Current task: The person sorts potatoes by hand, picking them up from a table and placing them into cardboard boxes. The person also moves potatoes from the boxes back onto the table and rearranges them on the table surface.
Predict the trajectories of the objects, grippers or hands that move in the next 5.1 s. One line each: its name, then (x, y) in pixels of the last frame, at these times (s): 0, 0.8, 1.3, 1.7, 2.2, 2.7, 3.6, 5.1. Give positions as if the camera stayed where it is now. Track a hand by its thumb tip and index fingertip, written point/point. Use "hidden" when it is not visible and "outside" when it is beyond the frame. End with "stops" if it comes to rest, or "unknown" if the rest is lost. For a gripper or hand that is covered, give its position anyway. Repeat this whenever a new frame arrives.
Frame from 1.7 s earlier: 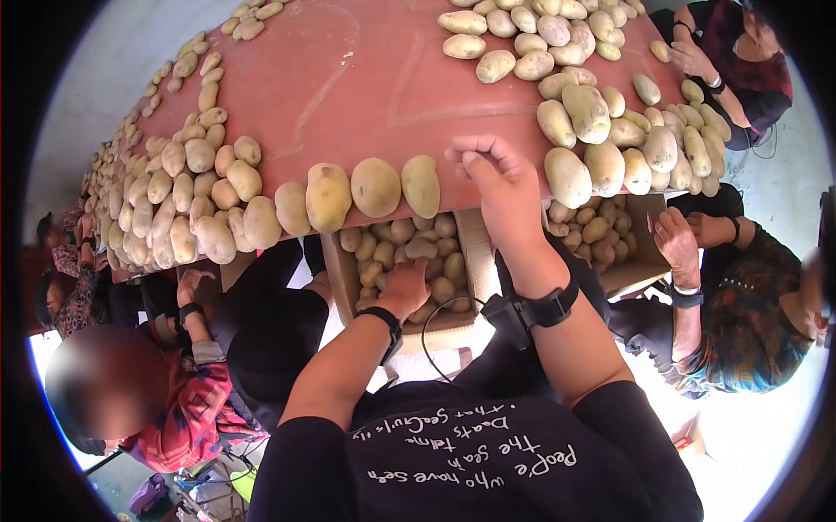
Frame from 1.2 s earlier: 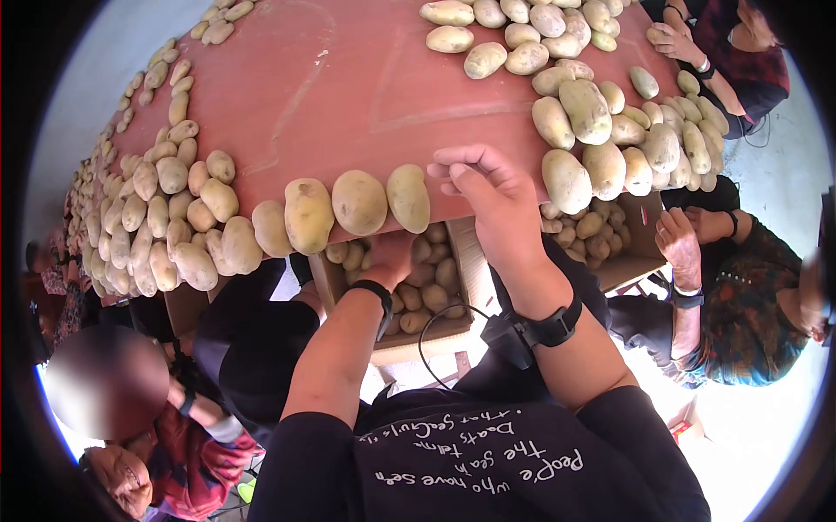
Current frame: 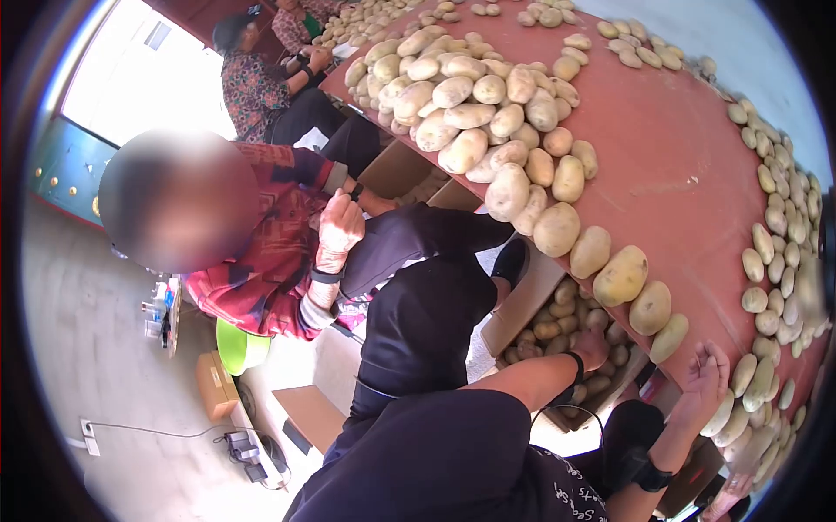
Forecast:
round tan potato: hidden hidden hidden hidden hidden (563, 371) (600, 201) (599, 204)
left hand: (602, 348)/(598, 331) (602, 347)/(602, 344) (591, 363)/(592, 359) (599, 348)/(597, 341) (598, 359)/(595, 339) (545, 369)/(545, 363) (367, 257)/(399, 257) (364, 247)/(400, 245)
right hand: (713, 361)/(713, 345) (703, 345)/(702, 331) (712, 336)/(712, 327) (713, 340)/(712, 333) (711, 350)/(711, 340) (523, 402)/(533, 373) (577, 194)/(588, 191) (587, 325)/(593, 320)

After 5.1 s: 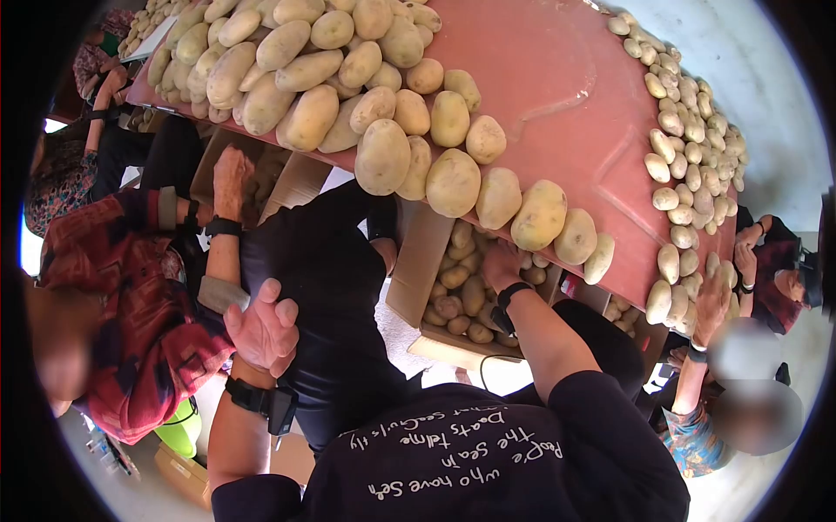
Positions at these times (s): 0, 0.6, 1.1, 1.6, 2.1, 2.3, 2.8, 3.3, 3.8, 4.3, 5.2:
long pale potato: hidden (500, 314) (549, 304) (617, 267) stops
left hand: (230, 302)/(270, 281) (226, 304)/(261, 278) (236, 328)/(269, 304) (253, 347)/(287, 325) (256, 353)/(290, 330) (257, 353)/(293, 329) (261, 355)/(296, 333) (255, 342)/(292, 317) (253, 336)/(289, 312) (257, 330)/(293, 306) (261, 321)/(297, 298)
right hand: (491, 257)/(494, 250) (486, 257)/(496, 239) (573, 329)/(557, 306) (611, 283)/(613, 273) (613, 288)/(629, 266) (612, 288)/(621, 270) (475, 399)/(468, 397) (496, 352)/(487, 353) (505, 341)/(499, 337) (496, 319)/(500, 305) (482, 323)/(487, 299)

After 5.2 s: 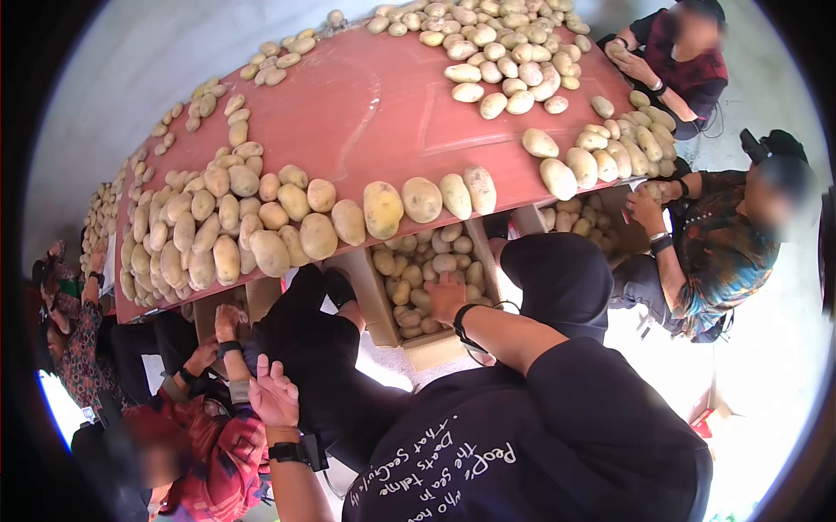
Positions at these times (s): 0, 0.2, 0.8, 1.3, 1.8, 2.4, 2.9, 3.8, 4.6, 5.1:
oval pale potato: hidden hidden hidden hidden hidden (467, 254) (504, 180) stops
right hand: (438, 310)/(430, 290) (437, 308)/(432, 287) (432, 312)/(426, 301) (428, 310)/(427, 298) (432, 310)/(431, 302) (490, 256)/(481, 245) (507, 185)/(517, 183) (443, 295)/(444, 283) (548, 175)/(535, 173) (542, 185)/(531, 194)

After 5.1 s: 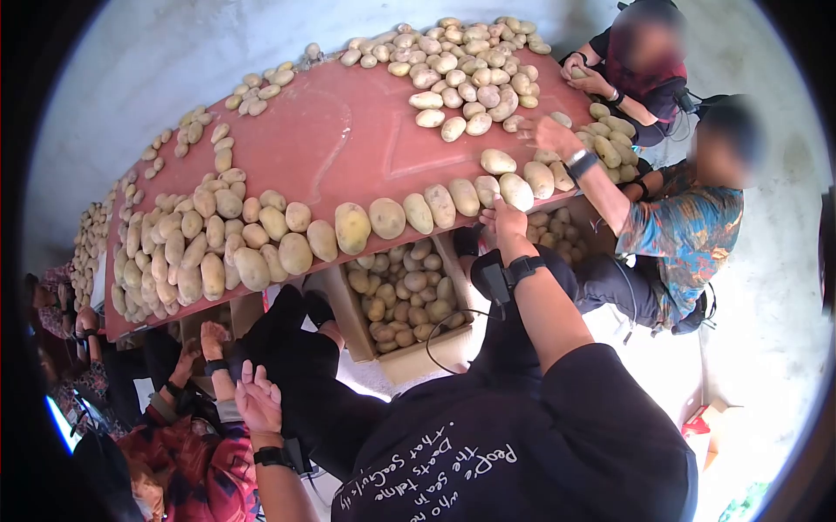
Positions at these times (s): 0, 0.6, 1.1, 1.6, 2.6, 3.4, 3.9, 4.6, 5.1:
small round yellowish potato: hidden hidden hidden hidden hidden (420, 318) (373, 189) (278, 140) (278, 140)
right hand: (499, 196)/(490, 205) (428, 304)/(427, 302) (434, 318)/(433, 315) (418, 333)/(430, 317) (398, 310)/(401, 311) (413, 323)/(415, 320) (387, 185)/(371, 187) (424, 330)/(419, 324) (420, 331)/(418, 323)

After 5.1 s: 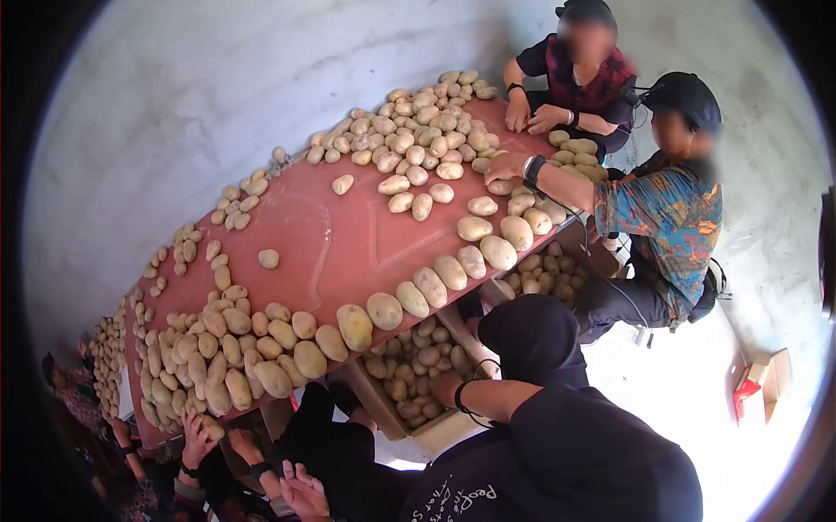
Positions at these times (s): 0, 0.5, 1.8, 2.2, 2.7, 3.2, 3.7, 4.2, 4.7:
small pale yellow potato: hidden hidden hidden hidden hidden (412, 399) (352, 274) (381, 266) (380, 270)
right hand: (444, 399)/(441, 392) (444, 399)/(440, 393) (399, 401)/(394, 398) (413, 413)/(400, 409) (399, 389)/(397, 387) (414, 405)/(404, 395) (356, 289)/(340, 271) (366, 296)/(357, 295) (368, 289)/(360, 277)

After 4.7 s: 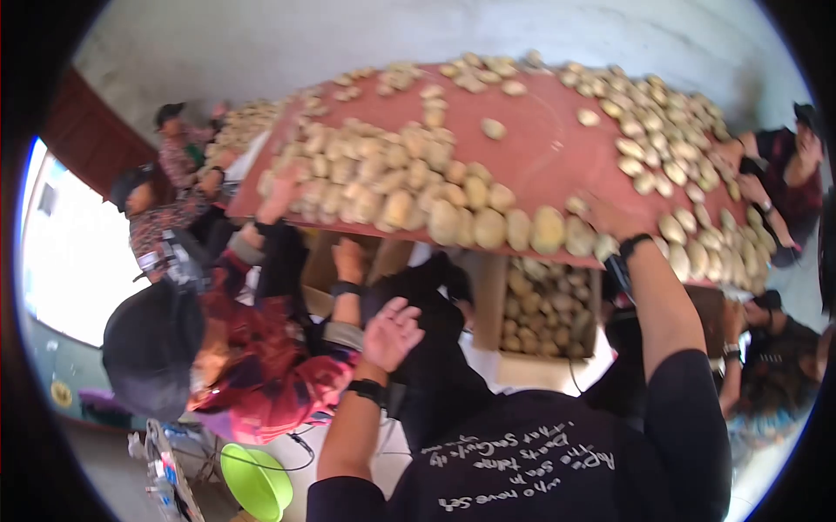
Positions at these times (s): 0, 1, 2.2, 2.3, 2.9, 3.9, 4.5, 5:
small round yellowish potato: (492, 128) (492, 128) (492, 128) (492, 128) (491, 127) (513, 183) (527, 183) (527, 183)
small oval tan potato: hidden hidden (543, 176) (541, 185) (534, 202) stops
left hand: (379, 315)/(400, 301) (379, 307)/(399, 293) (376, 312)/(395, 298) (375, 312)/(394, 298) (377, 301)/(398, 289) (389, 299)/(411, 284) (415, 300)/(440, 285) (568, 324)/(576, 320)
right hand: (580, 211)/(577, 198) (525, 342)/(521, 330) (550, 180)/(545, 165) (548, 188)/(542, 176) (503, 137)/(494, 124) (526, 184)/(520, 186) (562, 351)/(554, 345) (572, 350)/(568, 330)

